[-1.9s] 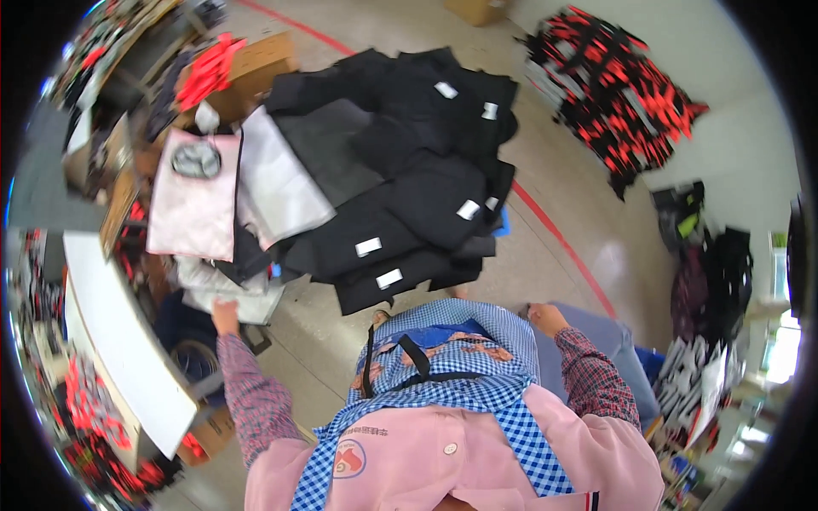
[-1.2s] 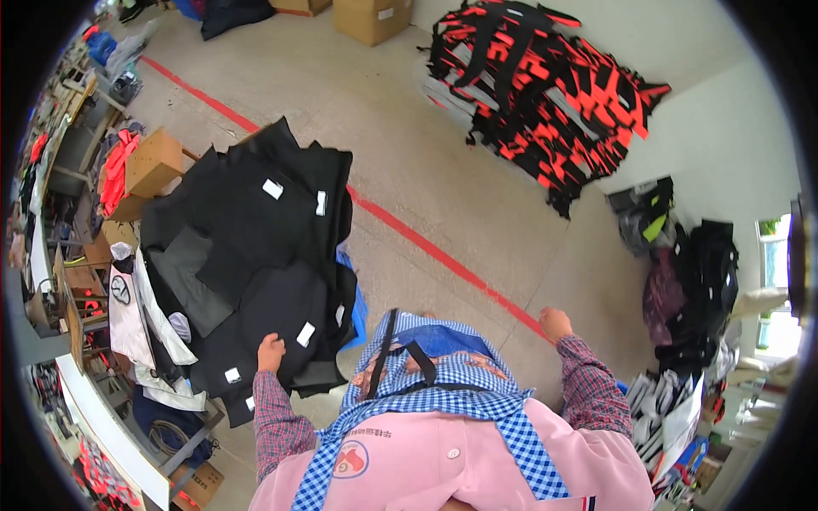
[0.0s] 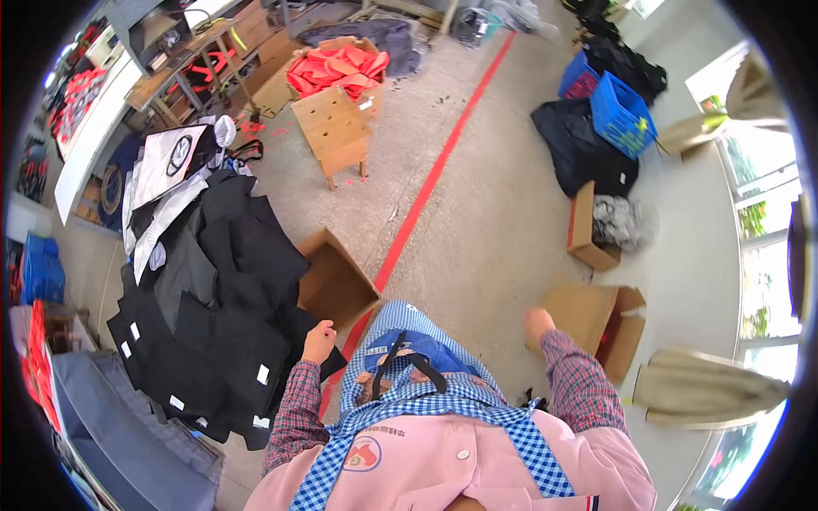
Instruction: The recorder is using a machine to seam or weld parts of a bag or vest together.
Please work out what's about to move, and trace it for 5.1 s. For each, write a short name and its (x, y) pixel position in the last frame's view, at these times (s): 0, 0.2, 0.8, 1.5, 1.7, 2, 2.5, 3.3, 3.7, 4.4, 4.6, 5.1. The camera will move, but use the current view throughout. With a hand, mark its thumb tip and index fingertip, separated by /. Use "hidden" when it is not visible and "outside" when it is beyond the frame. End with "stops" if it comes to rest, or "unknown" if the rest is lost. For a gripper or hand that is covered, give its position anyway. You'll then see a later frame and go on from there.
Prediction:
wooden stool with holes: (332, 130) (332, 130) (332, 130) (331, 124) (338, 117) (342, 113) (329, 122) (325, 133) (318, 133) stops
cardboard box of red fabric pieces: (336, 73) (336, 73) (336, 73) (348, 82) (369, 85) (415, 97) (440, 102) (411, 66) (376, 56) stops
large dark grey cloth: (371, 41) (371, 41) (371, 41) (371, 41) (371, 41) (371, 41) (371, 41) (371, 41) (371, 41) (361, 43) (335, 43) (317, 70)
left hand: (333, 331)/(331, 323) (342, 288)/(339, 283) (349, 145)/(353, 159) (342, 145)/(345, 154) (348, 140)/(354, 147) (403, 119)/(398, 133) (365, 131)/(371, 152) (355, 127)/(350, 135) (337, 65)/(324, 74) (316, 68)/(306, 71) (325, 65)/(317, 68) (339, 69)/(330, 73)
right hand: (522, 317)/(524, 320) (476, 215)/(476, 217) (399, 94)/(398, 91) (394, 97)/(396, 98) (416, 102)/(418, 104) (464, 121)/(466, 123) (472, 136)/(470, 134) (391, 76)/(393, 79) (359, 71)/(360, 72) (350, 55)/(350, 54) (328, 42)/(326, 42) (348, 81)/(344, 85)

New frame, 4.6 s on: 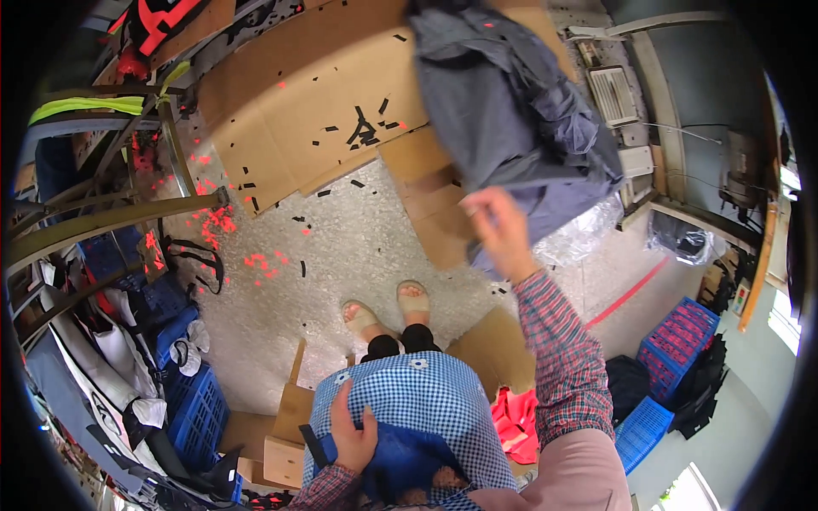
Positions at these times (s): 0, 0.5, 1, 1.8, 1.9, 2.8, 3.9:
pink, grey and black bag shell: (92, 390) (92, 390) (92, 390) (92, 390) (92, 390) (92, 390) (86, 454)
wooden stool with holes: (286, 445) (286, 445) (286, 445) (286, 445) (304, 452) (210, 466) hidden
large dark grey cloth: (514, 128) (404, 185) (365, 163) stops
left hand: (368, 411)/(349, 385) (388, 436)/(370, 414) outside (289, 455)/(274, 449) (289, 451)/(273, 444) (168, 417)/(171, 415) unknown
right hand: (480, 211)/(476, 205) (411, 376)/(403, 359) (558, 461)/(571, 446) outside outside (171, 343)/(182, 338) unknown

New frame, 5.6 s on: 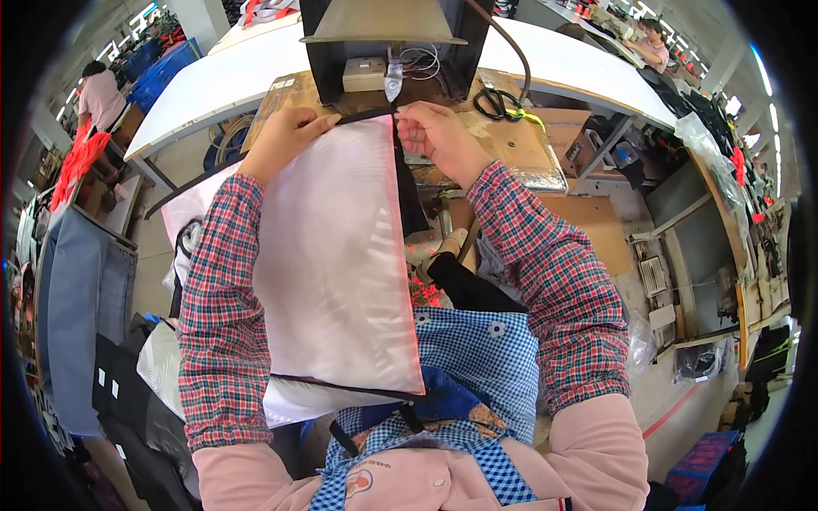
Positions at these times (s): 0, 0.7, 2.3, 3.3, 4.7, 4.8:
pink, grey and black bag shell: (326, 255) (339, 245) (309, 245) (262, 348) (259, 338) (268, 338)
left hand: (333, 120)/(317, 134) (337, 98)/(322, 116) (260, 103)/(260, 127) (91, 442)/(132, 347) (132, 236)/(142, 265) (134, 234)/(146, 263)
right hand: (403, 110)/(399, 118) (406, 94)/(402, 99) (472, 165)/(469, 149) (318, 348)/(345, 322) (448, 369)/(442, 338) (468, 358)/(454, 339)

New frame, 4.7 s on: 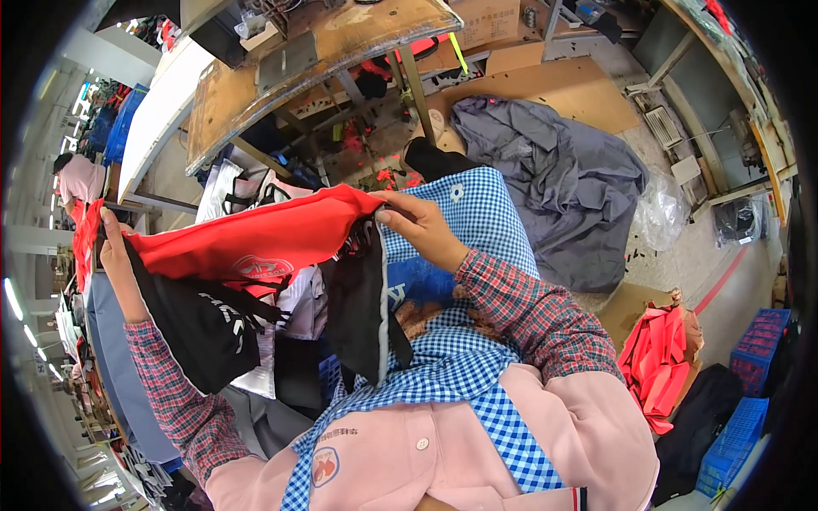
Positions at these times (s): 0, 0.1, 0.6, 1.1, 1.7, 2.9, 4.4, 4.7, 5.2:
pink, grey and black bag shell: (256, 275) (262, 271) (273, 278) (293, 267) (285, 262) (311, 198) (325, 153) (305, 177) (263, 259)
left hand: (111, 216)/(128, 238) (110, 213)/(129, 235) (106, 211)/(123, 231) (136, 170)/(149, 209) (123, 185)/(142, 218) (257, 94)/(263, 96) (252, 48)/(257, 55) (217, 91)/(222, 98) (96, 276)/(101, 261)
right hand: (378, 223)/(368, 197) (390, 205)/(383, 195) (404, 227)/(398, 223) (418, 203)/(414, 178) (410, 209)/(397, 202) (278, 131)/(273, 114) (271, 24)/(270, 35) (302, 10)/(300, 16) (379, 149)/(376, 142)

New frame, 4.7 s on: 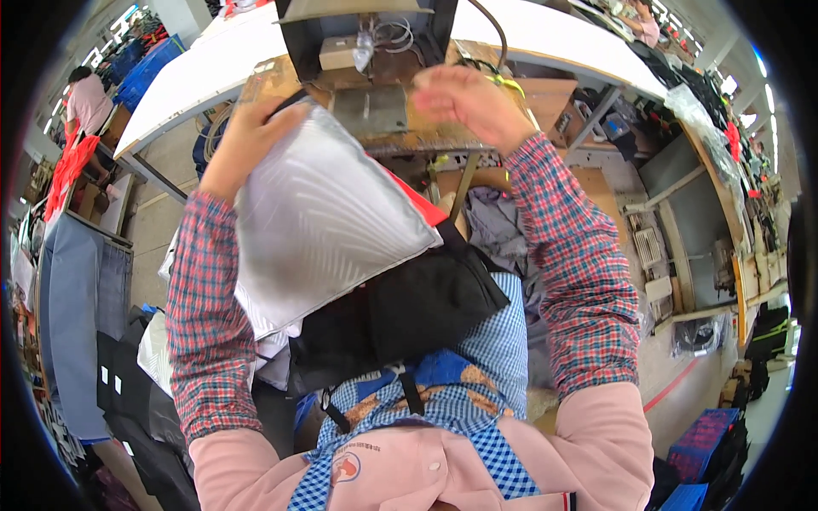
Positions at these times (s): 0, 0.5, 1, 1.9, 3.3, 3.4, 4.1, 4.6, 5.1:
pink, grey and black bag shell: (364, 255) (319, 346) (382, 372) (431, 370) (410, 338) (424, 334) (449, 313) (424, 264) (426, 238)
left hand: (299, 111)/(296, 119) (96, 316)/(102, 290) (361, 394)/(367, 376) (477, 414)/(469, 405) (520, 409)/(517, 403) (524, 417)/(522, 410) (314, 163)/(344, 163) (327, 96)/(341, 111) (346, 68)/(352, 76)
right hand: (434, 72)/(422, 75) (441, 249)/(435, 236) (467, 221)/(459, 213) (521, 239)/(511, 234) (409, 208)/(421, 196) (421, 219)/(433, 213) (417, 182)/(434, 185) (417, 121)/(438, 131) (429, 93)/(446, 105)

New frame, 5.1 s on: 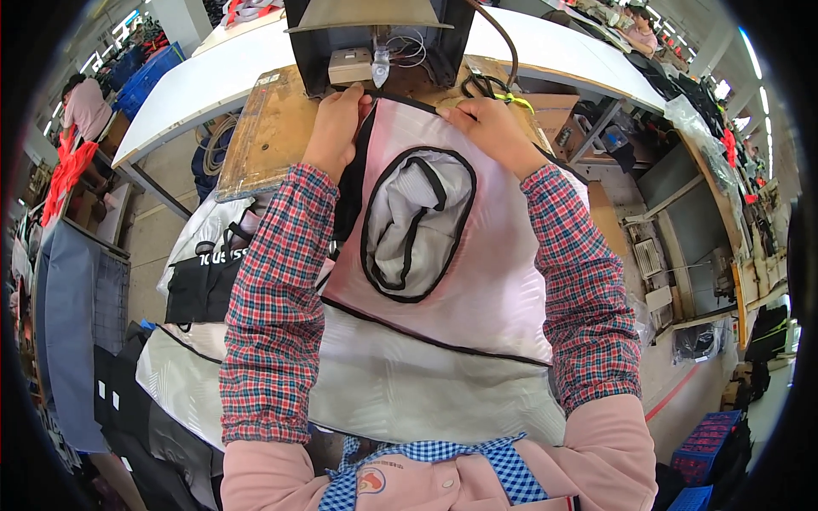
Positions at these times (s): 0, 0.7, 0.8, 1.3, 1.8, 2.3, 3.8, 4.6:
pink, grey and black bag shell: (441, 262) (436, 254) (439, 272) (433, 320) (440, 317) (451, 342) (448, 204) (456, 219)
left hand: (359, 84)/(365, 93) (326, 65)/(336, 83) (348, 100)/(360, 131) (343, 295)/(356, 294) (330, 293)/(327, 287) (409, 170)/(416, 192) (365, 82)/(369, 87) (261, 61)/(267, 75)
right hand: (445, 114)/(461, 125) (458, 104)/(471, 114) (463, 128)/(477, 133) (402, 322)/(397, 289) (431, 378)/(421, 369) (490, 322)/(500, 316) (459, 103)/(488, 108) (481, 126)/(497, 130)

